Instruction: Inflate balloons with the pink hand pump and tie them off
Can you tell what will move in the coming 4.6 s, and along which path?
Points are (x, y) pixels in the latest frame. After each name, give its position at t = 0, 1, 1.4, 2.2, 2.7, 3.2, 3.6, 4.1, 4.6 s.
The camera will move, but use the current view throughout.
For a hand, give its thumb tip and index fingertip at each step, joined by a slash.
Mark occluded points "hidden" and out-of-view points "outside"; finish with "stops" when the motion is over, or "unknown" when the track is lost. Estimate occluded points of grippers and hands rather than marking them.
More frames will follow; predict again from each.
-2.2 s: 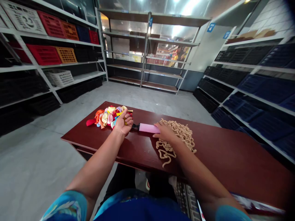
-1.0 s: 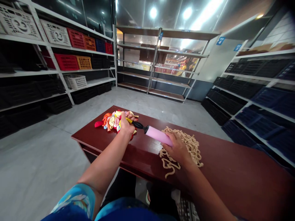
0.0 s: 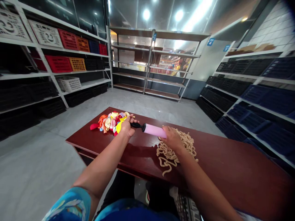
pink hand pump: (151, 130) (156, 125) (165, 124) (165, 124) (161, 124) (158, 124) (163, 124) (159, 124) (167, 124)
yellow balloon: (120, 125) (121, 111) (117, 109) (118, 111) (117, 111) (121, 110) (114, 109) (122, 110) (115, 110)
left hand: (131, 115)/(132, 115) (136, 110)/(138, 109) (134, 108)/(136, 107) (132, 109)/(135, 109) (134, 109)/(136, 109) (138, 110)/(141, 110) (133, 107)/(136, 108) (140, 111)/(143, 112) (132, 108)/(135, 109)
right hand: (162, 135)/(162, 129) (164, 130)/(166, 126) (174, 128)/(175, 124) (175, 127)/(176, 124) (171, 128)/(172, 123) (168, 129)/(169, 124) (173, 128)/(174, 124) (169, 128)/(169, 123) (176, 128)/(177, 124)

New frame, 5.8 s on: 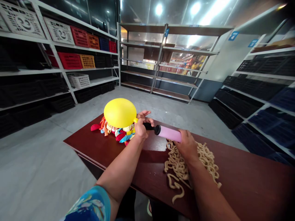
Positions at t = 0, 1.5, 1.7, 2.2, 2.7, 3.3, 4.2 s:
pink hand pump: (165, 132) (177, 134) (169, 133) (175, 133) (165, 133) (177, 134) (175, 133)
yellow balloon: (120, 113) (113, 112) (116, 111) (106, 110) (118, 110) (109, 112) (108, 111)
left hand: (146, 118)/(146, 113) (139, 114)/(136, 119) (142, 116)/(139, 120) (139, 114)/(136, 118) (145, 118)/(142, 121) (140, 115)/(137, 118) (139, 115)/(136, 118)
right hand: (176, 138)/(179, 131) (188, 137)/(190, 133) (179, 137)/(181, 131) (186, 137)/(188, 132) (175, 138)/(178, 131) (189, 137)/(191, 133) (187, 137)/(189, 132)

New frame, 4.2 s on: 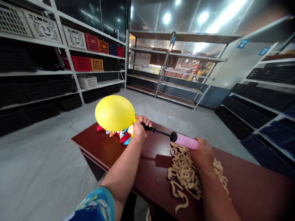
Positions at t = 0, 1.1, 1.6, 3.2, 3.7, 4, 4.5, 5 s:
pink hand pump: (181, 139) (175, 139) (167, 141) (170, 146) stops
yellow balloon: (115, 113) (120, 111) (121, 109) (185, 139) (209, 128) (203, 126) (156, 117) (175, 120)
right hand: (193, 144)/(195, 140) (184, 144)/(187, 138) (173, 149)/(176, 139) (181, 144)/(173, 140) (185, 142)/(181, 142) (181, 142)/(178, 140) (171, 180)/(165, 157) (199, 182)/(192, 176)

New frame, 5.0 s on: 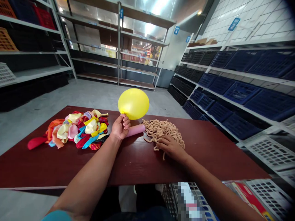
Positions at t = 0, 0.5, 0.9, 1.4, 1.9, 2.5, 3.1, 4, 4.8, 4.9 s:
yellow balloon: (134, 104) (115, 104) (120, 102) (129, 103) (131, 108) (138, 106) (116, 101) (138, 96) (130, 103) (133, 107)
short tan string: hidden hidden (163, 116) (144, 118) (137, 114) (122, 116) (128, 119) (130, 120) stops
left hand: (124, 114)/(124, 116) (125, 114)/(125, 116) (125, 113)/(125, 116) (129, 115)/(129, 118) (132, 118)/(132, 120) (133, 119)/(131, 122) (128, 116)/(127, 118) (129, 119)/(128, 119) (129, 119)/(129, 123) (130, 119)/(130, 124)
right hand: (160, 147)/(155, 146) (166, 126)/(167, 125) (164, 114)/(162, 117) (144, 111)/(143, 116) (141, 101)/(140, 106) (119, 107)/(118, 106) (129, 118)/(126, 119) (133, 119)/(132, 119) (133, 122)/(130, 122) (133, 122)/(130, 122)

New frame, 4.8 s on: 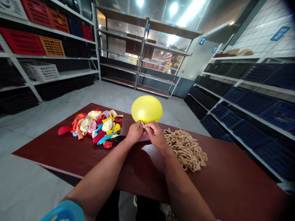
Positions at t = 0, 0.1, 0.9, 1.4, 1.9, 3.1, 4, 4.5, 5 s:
yellow balloon: (147, 109) (149, 113) (147, 112) (148, 110) (148, 111) (146, 109) (155, 108) (155, 108) hidden
cream balloon: hidden hidden hidden hidden hidden hidden (113, 114) (112, 114) (132, 112)
short tan string: (143, 125) (143, 126) (145, 127) (149, 126) (146, 125) (153, 129) (144, 116) hidden hidden
left hand: (143, 124)/(143, 129) (144, 125)/(143, 129) (145, 128)/(145, 129) (147, 125)/(146, 129) (145, 124)/(144, 129) (154, 131)/(154, 132) (136, 112)/(133, 113) (125, 121)/(124, 119) (132, 111)/(132, 111)
right hand: (147, 128)/(144, 127) (147, 128)/(144, 128) (146, 130)/(146, 130) (150, 127)/(150, 128) (147, 127)/(146, 125) (157, 123)/(156, 124) (145, 130)/(144, 130) (145, 130)/(144, 131) (145, 129)/(145, 125)

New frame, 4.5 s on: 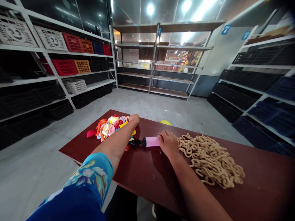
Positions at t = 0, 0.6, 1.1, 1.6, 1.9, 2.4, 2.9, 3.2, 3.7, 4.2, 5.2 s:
pink hand pump: (150, 142) (150, 142) (150, 142) (150, 142) (153, 142) (161, 129) (158, 131) (156, 132) stops
cream balloon: (128, 118) (146, 117) (161, 132) (150, 125) (132, 121) (123, 121) (124, 120) (121, 120) (121, 126) (122, 126) (115, 125)
left hand: (140, 125)/(139, 123) (146, 116)/(147, 115) (159, 126)/(159, 131) (154, 124)/(159, 123) (140, 118)/(140, 115) (128, 116)/(127, 115) (130, 114)/(129, 113) (132, 115)/(127, 112) (127, 115)/(135, 115) (126, 113)/(131, 123) (128, 114)/(133, 124)
right hand: (161, 135)/(159, 136) (160, 133)/(160, 130) (164, 131)/(164, 127) (159, 135)/(156, 132) (159, 147)/(158, 134) (168, 135)/(170, 126) (164, 137)/(166, 128) (162, 138)/(164, 128) (160, 139)/(163, 128) (164, 139)/(165, 131) (166, 135)/(166, 130)

